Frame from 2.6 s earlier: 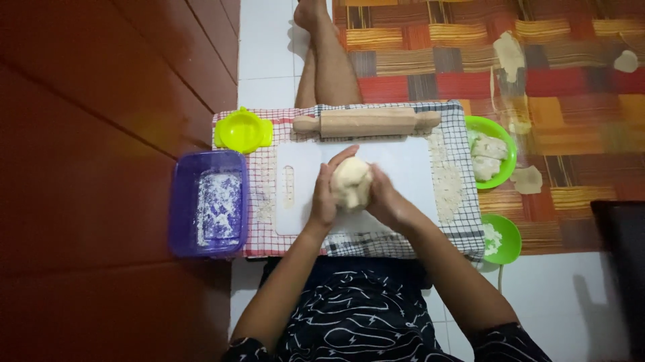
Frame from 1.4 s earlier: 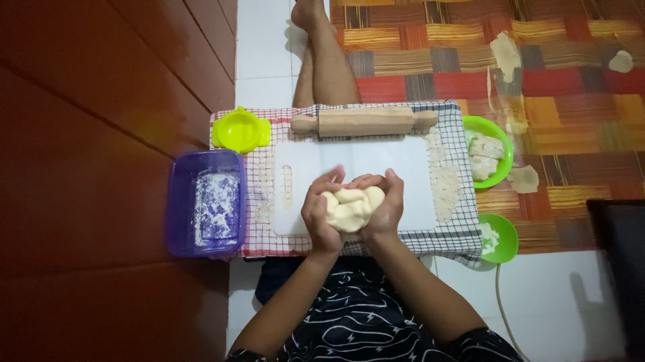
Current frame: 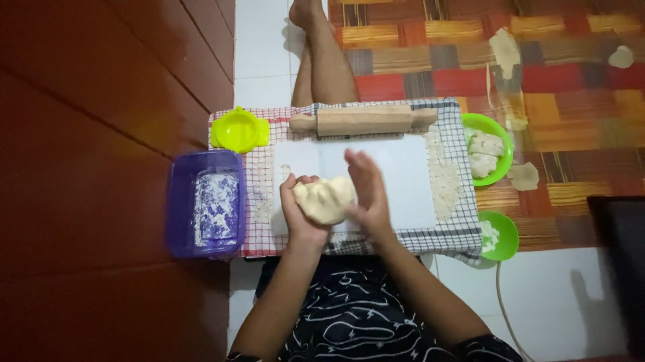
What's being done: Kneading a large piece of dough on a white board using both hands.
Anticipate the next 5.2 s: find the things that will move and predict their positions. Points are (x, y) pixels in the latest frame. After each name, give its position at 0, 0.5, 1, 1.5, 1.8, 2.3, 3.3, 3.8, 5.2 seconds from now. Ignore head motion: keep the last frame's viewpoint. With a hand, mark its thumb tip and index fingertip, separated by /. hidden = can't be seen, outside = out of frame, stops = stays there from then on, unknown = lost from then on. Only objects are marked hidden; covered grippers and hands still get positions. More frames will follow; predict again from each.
large lump of pale dough: (326, 199) (336, 205) (344, 192) (345, 204) (356, 202) (376, 185) (350, 190) (345, 205) (375, 186)
small ball of pale dough: hidden hidden hidden hidden hidden hidden (309, 201) (322, 200) (324, 180)
left hand: (287, 176)/(305, 182) (306, 180)/(319, 188) (312, 180)/(322, 189) (322, 201)/(323, 209) (330, 203)/(329, 209) (298, 178)/(309, 190) (291, 178)/(301, 190) (338, 182)/(336, 196) (345, 176)/(335, 172)
right hand: (340, 215)/(360, 151) (315, 215)/(342, 186) (333, 192)/(356, 168) (340, 195)/(348, 174) (354, 197)/(352, 173) (382, 178)/(381, 160) (351, 189)/(363, 162) (332, 222)/(332, 188) (378, 180)/(377, 158)

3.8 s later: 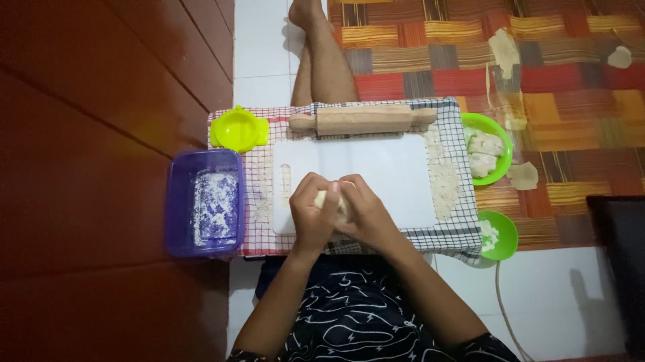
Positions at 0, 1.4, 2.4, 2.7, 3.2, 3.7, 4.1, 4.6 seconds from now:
large lump of pale dough: (345, 205) (375, 187) (374, 184) (362, 186) (361, 183) (367, 183) stops
small ball of pale dough: (321, 200) (323, 180) (323, 181) (324, 182) (315, 179) (317, 183) (313, 186) (350, 204)
left hand: (337, 182)/(335, 196) (344, 176)/(335, 172) (341, 177)/(327, 171) (338, 180)/(332, 175) (324, 174)/(318, 168) (319, 172)/(316, 166) (306, 174)/(306, 168) (336, 203)/(338, 174)
right hand: (331, 222)/(331, 188) (378, 180)/(376, 158) (382, 171)/(379, 160) (359, 179)/(359, 165) (361, 175)/(357, 160) (364, 175)/(390, 142) (366, 166)/(379, 139) (356, 190)/(348, 195)

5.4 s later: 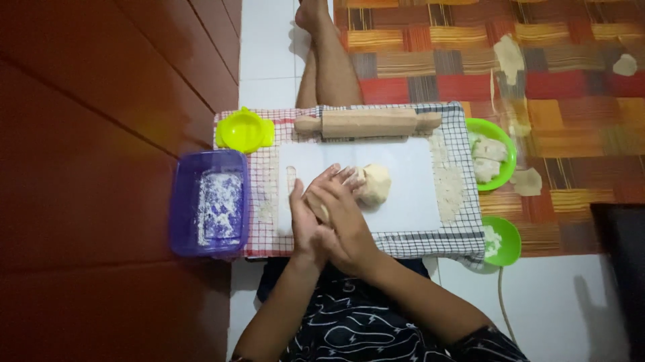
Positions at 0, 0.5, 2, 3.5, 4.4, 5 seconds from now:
small ball of pale dough: (321, 209) hidden (374, 169) hidden hidden hidden
left hand: (299, 177)/(338, 167) (284, 181)/(340, 165) (287, 209)/(318, 158) (307, 185)/(355, 175) (286, 173)/(337, 166) (279, 177)/(340, 165)
right hand: (319, 224)/(313, 186) (322, 214)/(319, 210) (397, 158)/(368, 155) (331, 183)/(319, 148) (310, 238)/(299, 168) (320, 200)/(315, 157)

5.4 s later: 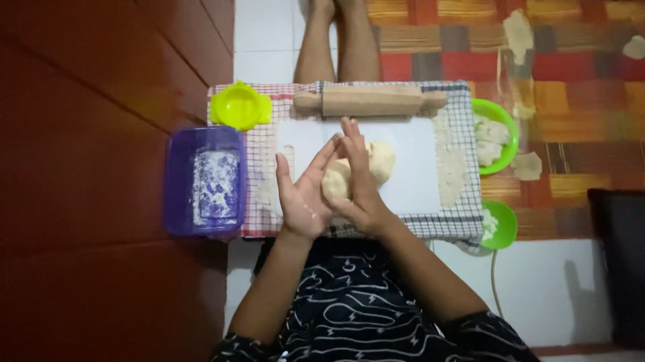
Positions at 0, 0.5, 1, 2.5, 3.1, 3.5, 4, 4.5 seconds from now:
small ball of pale dough: (337, 181) (332, 187) hidden (320, 204) (323, 212) (340, 198) (362, 180) (358, 178)
left hand: (276, 158)/(338, 137) (271, 166)/(331, 142) (265, 166)/(312, 145) (312, 187)/(333, 189) (284, 183)/(310, 152) (261, 182)/(314, 161) (348, 237)/(355, 185) (329, 211)/(348, 182)
right hand: (329, 203)/(341, 135) (315, 215)/(330, 141) (301, 250)/(275, 228) (314, 218)/(328, 151) (321, 243)/(314, 178) (303, 238)/(293, 208) (349, 162)/(343, 163) (356, 167)/(343, 165)

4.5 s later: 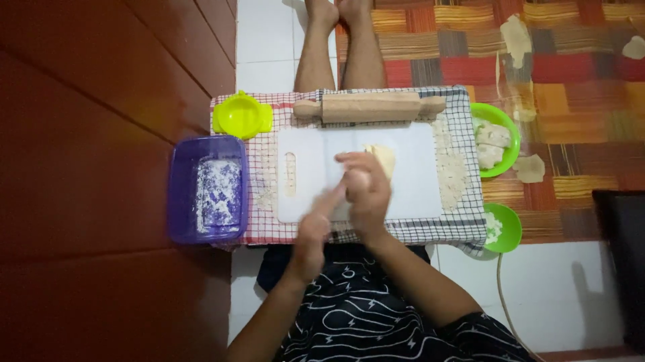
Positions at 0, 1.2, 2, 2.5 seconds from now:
small ball of pale dough: (357, 181) (323, 196) (358, 181) hidden
left hand: (329, 214)/(347, 185) (299, 182)/(315, 153) (318, 220)/(342, 171) (292, 218)/(320, 163)
right hand: (355, 170)/(342, 168) (329, 207)/(322, 156) (352, 166)/(344, 158) (361, 161)/(347, 151)

